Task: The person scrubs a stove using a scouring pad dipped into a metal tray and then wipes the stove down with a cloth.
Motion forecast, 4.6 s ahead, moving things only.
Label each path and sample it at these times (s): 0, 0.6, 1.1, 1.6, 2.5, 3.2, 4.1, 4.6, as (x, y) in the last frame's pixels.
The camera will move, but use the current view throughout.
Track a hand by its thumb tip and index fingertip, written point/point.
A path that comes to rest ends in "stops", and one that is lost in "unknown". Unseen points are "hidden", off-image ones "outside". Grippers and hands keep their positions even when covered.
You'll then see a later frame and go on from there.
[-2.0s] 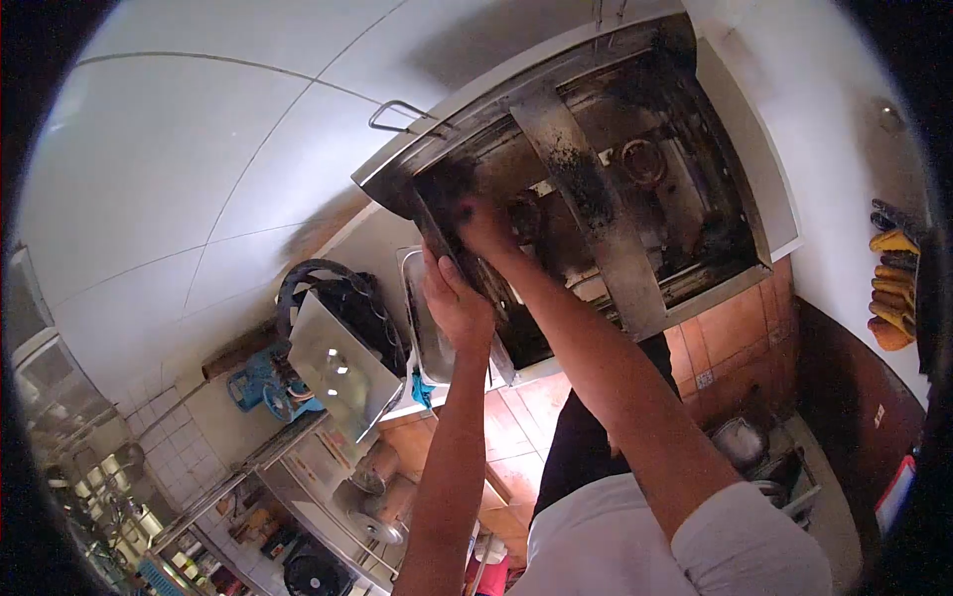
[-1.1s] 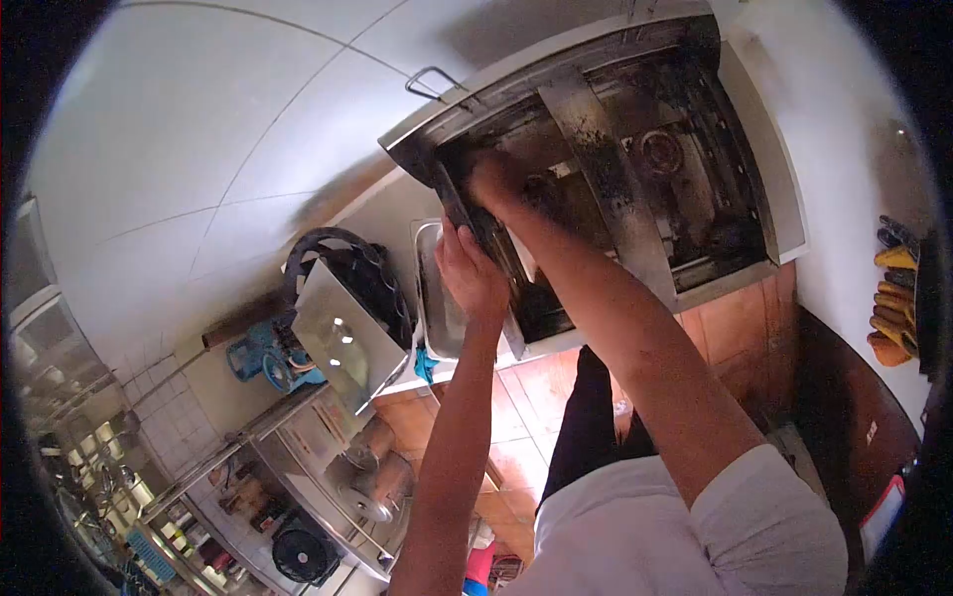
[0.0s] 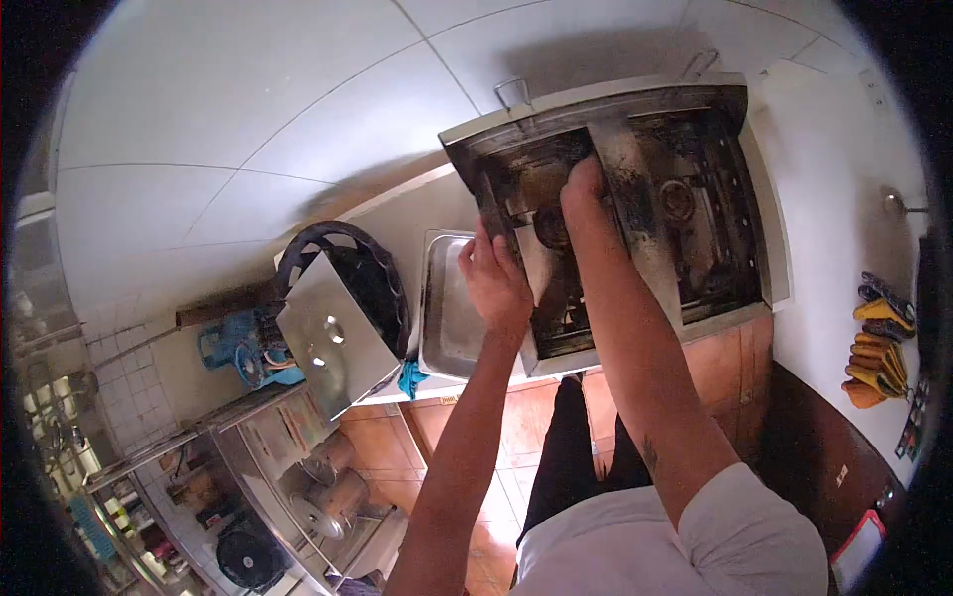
dark steel wool scouring pad: hidden (534, 158) (591, 168) (544, 196) hidden hidden hidden (699, 133)
left hand: (500, 240)/(480, 221) (499, 240)/(484, 220) (497, 240)/(480, 221) (509, 239)/(477, 225) (515, 251)/(480, 225) stops
right hand: (590, 154)/(585, 152) (543, 135)/(534, 139) (566, 137)/(568, 142) (547, 199)/(552, 184) (672, 147)/(668, 121) (703, 189)/(705, 186) (724, 217)/(726, 207) (711, 173)/(713, 163)

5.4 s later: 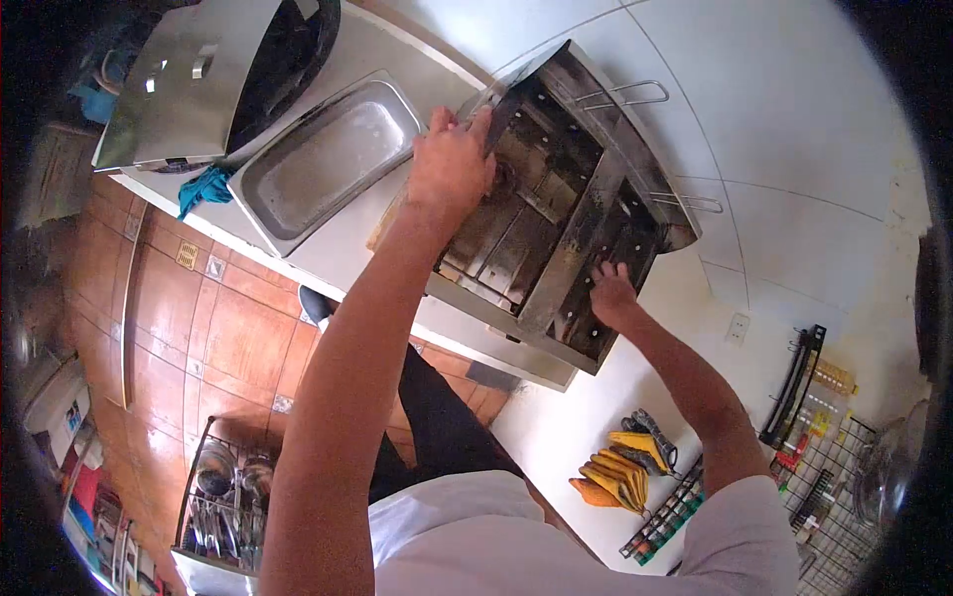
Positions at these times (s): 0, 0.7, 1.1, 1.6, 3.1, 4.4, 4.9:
dark steel wool scouring pad: (603, 270) (593, 304) (569, 339) (589, 358) (311, 176) stops
teal cloth: (204, 188) (204, 188) (204, 188) (204, 188) (188, 269) (499, 223) (711, 228)
left hand: (488, 155)/(486, 112) (496, 157)/(492, 112) (512, 150)/(506, 116) (503, 138)/(503, 125) (158, 244)/(162, 259) (562, 275)/(562, 205) (539, 71)/(549, 30)
right hand: (596, 296)/(599, 288) (619, 307)/(612, 290) (614, 347)/(616, 329) (617, 355)/(621, 351) (186, 273)/(208, 235) (641, 279)/(661, 260) (706, 243)/(725, 243)

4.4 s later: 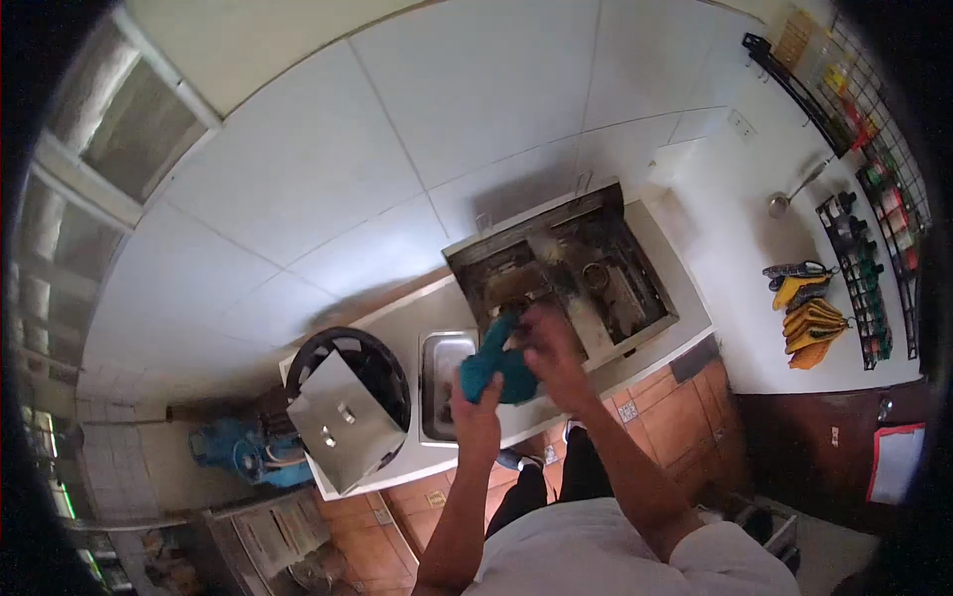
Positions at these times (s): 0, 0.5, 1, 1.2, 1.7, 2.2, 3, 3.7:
teal cloth: (496, 368) (613, 164) (588, 193) (585, 195) (570, 213) (505, 242) (638, 246) (613, 211)
left hand: (499, 380)/(484, 361) (452, 279)/(430, 258) (471, 276)/(454, 271) (480, 280)/(454, 271) (483, 291)/(454, 268) (473, 292)/(450, 270) (483, 291)/(457, 267) (490, 294)/(465, 277)
right hand: (527, 344)/(541, 311) (616, 184)/(623, 162) (583, 209)/(596, 184) (582, 208)/(595, 182) (577, 213)/(594, 210) (503, 238)/(515, 230) (633, 264)/(644, 242) (614, 208)/(625, 206)

